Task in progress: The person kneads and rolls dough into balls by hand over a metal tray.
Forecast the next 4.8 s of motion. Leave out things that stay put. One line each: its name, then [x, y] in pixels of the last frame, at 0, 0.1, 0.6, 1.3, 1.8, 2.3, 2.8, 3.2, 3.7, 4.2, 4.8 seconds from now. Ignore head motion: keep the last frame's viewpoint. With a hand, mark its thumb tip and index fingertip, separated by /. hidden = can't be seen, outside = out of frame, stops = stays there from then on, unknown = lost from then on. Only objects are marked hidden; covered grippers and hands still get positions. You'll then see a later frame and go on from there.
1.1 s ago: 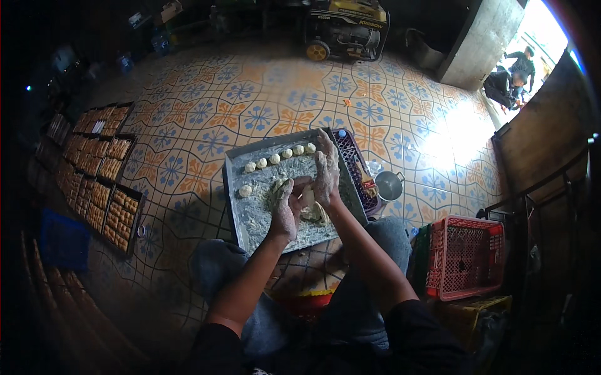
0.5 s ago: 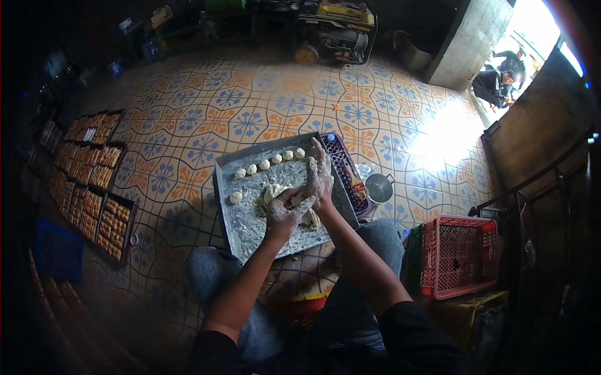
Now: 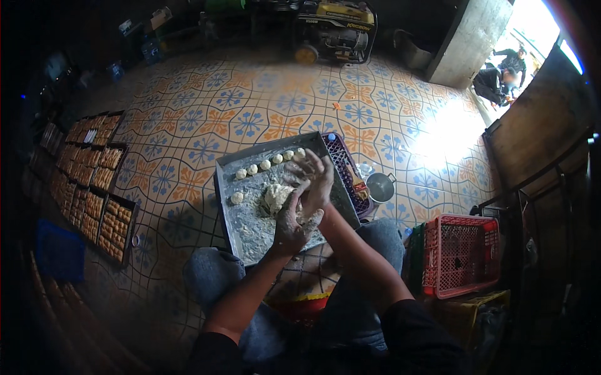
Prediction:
small dough ball: [320, 178] [322, 177] hidden hidden hidden [276, 201] [277, 207] [276, 203] [274, 199] [286, 210] hidden
left hand: [319, 210]/[306, 182] [317, 209]/[312, 191] [265, 189]/[276, 169] [265, 188]/[286, 181] [251, 187]/[285, 179] [239, 185]/[280, 177] [259, 190]/[291, 181] [248, 185]/[284, 178] [253, 187]/[283, 182] [271, 186]/[297, 190] [259, 188]/[284, 178]
right hand: [328, 157]/[307, 151] [336, 155]/[314, 148] [277, 181]/[271, 160] [273, 195]/[272, 177] [270, 197]/[265, 183] [264, 200]/[263, 183] [276, 184]/[271, 175] [268, 206]/[265, 194] [268, 205]/[267, 182] [301, 169]/[313, 143] [267, 206]/[269, 182]

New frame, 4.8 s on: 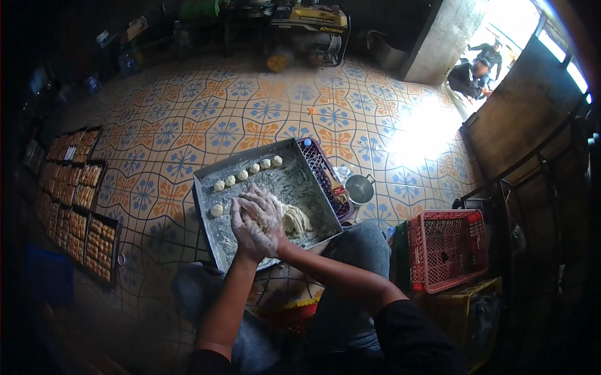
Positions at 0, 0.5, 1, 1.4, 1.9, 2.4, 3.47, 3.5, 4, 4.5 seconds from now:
left hand: [237, 200]/[261, 188] [234, 202]/[268, 191] [250, 202]/[271, 195] [252, 197]/[270, 192] [274, 208]/[273, 203] [277, 209]/[270, 190] [269, 205]/[250, 177] [269, 205]/[251, 177] [229, 198]/[255, 182] [244, 201]/[261, 191]
right hand: [246, 217]/[246, 193] [255, 195]/[255, 186] [286, 171]/[273, 173] [276, 174]/[265, 167] [283, 172]/[282, 162] [290, 173]/[265, 174] [274, 186]/[255, 193] [275, 185]/[256, 193] [241, 221]/[238, 201] [249, 223]/[244, 194]

